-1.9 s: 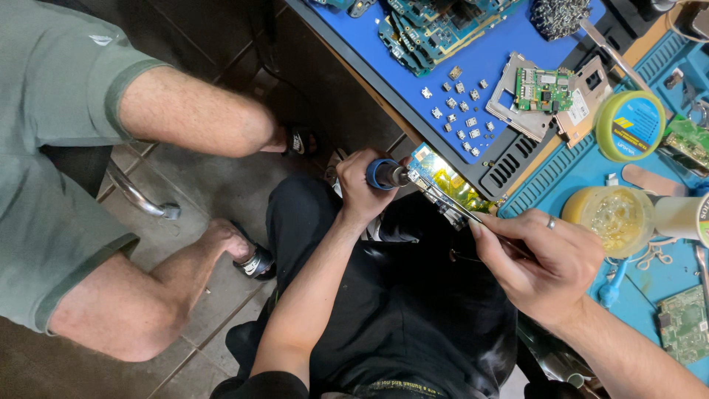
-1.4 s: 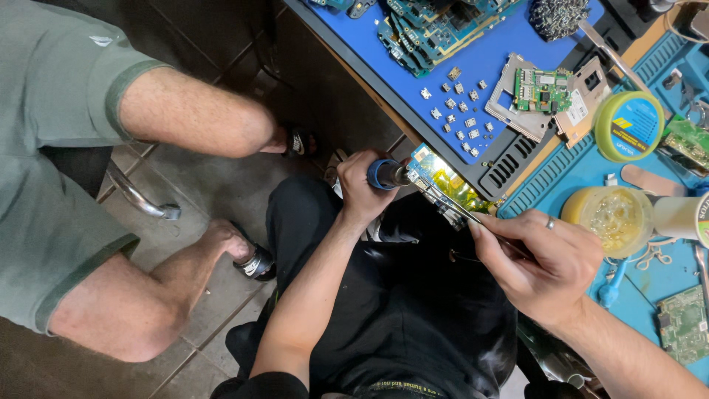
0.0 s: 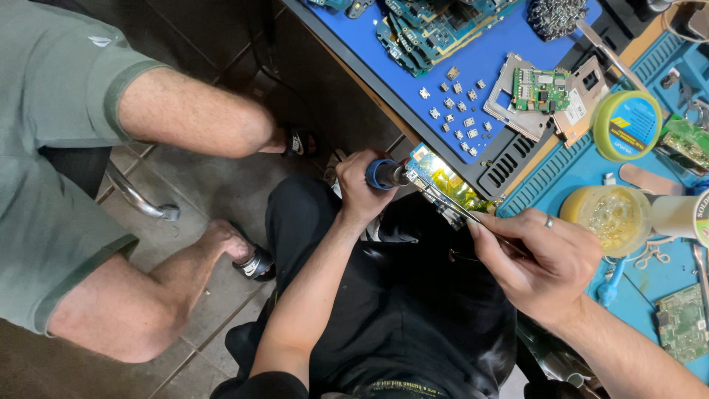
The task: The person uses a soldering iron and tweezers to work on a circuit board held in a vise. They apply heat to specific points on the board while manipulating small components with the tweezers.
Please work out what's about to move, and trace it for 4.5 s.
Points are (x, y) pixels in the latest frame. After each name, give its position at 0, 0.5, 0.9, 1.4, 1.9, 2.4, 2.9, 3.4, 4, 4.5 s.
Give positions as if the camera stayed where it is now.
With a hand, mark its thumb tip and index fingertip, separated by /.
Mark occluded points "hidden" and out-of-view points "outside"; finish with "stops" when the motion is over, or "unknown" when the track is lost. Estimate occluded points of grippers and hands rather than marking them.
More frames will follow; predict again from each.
metal tweezers: (475, 221) (476, 221) (475, 221) (475, 221) (475, 221) (476, 221) (476, 219) (475, 218) (477, 217) (487, 209)
right hand: (478, 219)/(482, 224) (477, 220)/(481, 225) (477, 221)/(482, 223) (477, 220)/(481, 225) (477, 219)/(482, 226) (477, 219)/(482, 223) (477, 220)/(482, 225) (477, 220)/(482, 227) (479, 219)/(482, 225) (494, 215)/(496, 212)

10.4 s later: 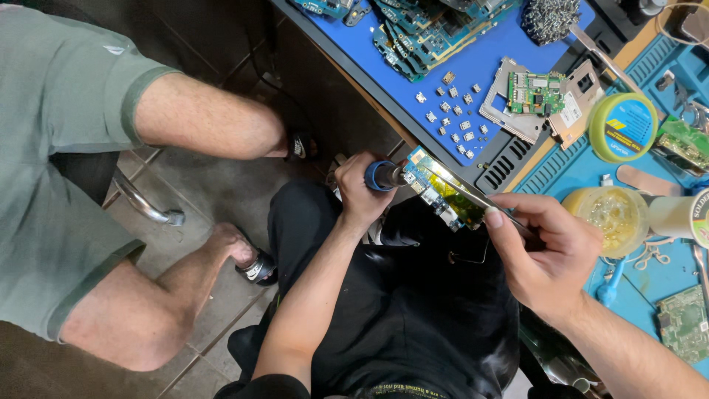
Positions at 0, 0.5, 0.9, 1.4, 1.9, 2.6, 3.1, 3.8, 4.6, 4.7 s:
metal tweezers: (485, 202) (485, 203) (485, 203) (485, 203) (484, 204) (483, 205) (532, 184) (521, 188) (505, 188) (505, 188)
right hand: (493, 211)/(494, 203) (494, 212)/(494, 204) (494, 213)/(495, 204) (492, 213)/(494, 204) (493, 212)/(494, 206) (492, 212)/(493, 206) (541, 210)/(536, 198) (528, 209)/(526, 199) (517, 207)/(514, 203) (516, 207)/(515, 203)

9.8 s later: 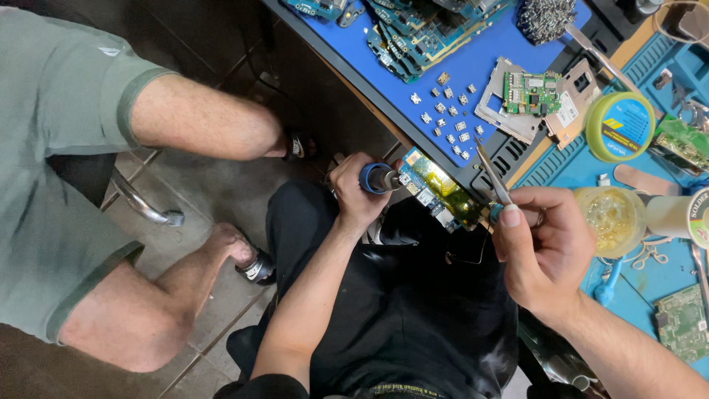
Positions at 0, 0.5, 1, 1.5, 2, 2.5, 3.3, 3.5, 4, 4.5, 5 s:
hot air soldering tool with blue collar: (378, 177) (375, 179) (375, 183) (377, 185) (376, 181) (374, 182) (369, 183) (367, 182) (368, 188) stops
metal tweezers: (502, 194) (491, 199) (485, 211) (498, 200) (498, 194) (539, 174) (559, 201) (546, 201) (515, 203) (506, 199) (505, 198)
left hand: (402, 164)/(381, 173) (385, 175)/(384, 170) (394, 172)/(386, 173) (403, 176)/(386, 174) (403, 172)/(385, 171) (395, 169)/(385, 172) (391, 167)/(387, 177) (386, 165)/(386, 173) (390, 172)/(382, 178) stops
right hand: (513, 209)/(512, 201) (506, 214)/(506, 206) (498, 222)/(502, 209) (509, 214)/(510, 203) (510, 214)/(528, 191) (571, 214)/(549, 198) (605, 206)/(580, 197) (572, 207)/(574, 201) (536, 207)/(569, 217) (523, 205)/(556, 209) (520, 205)/(554, 208)

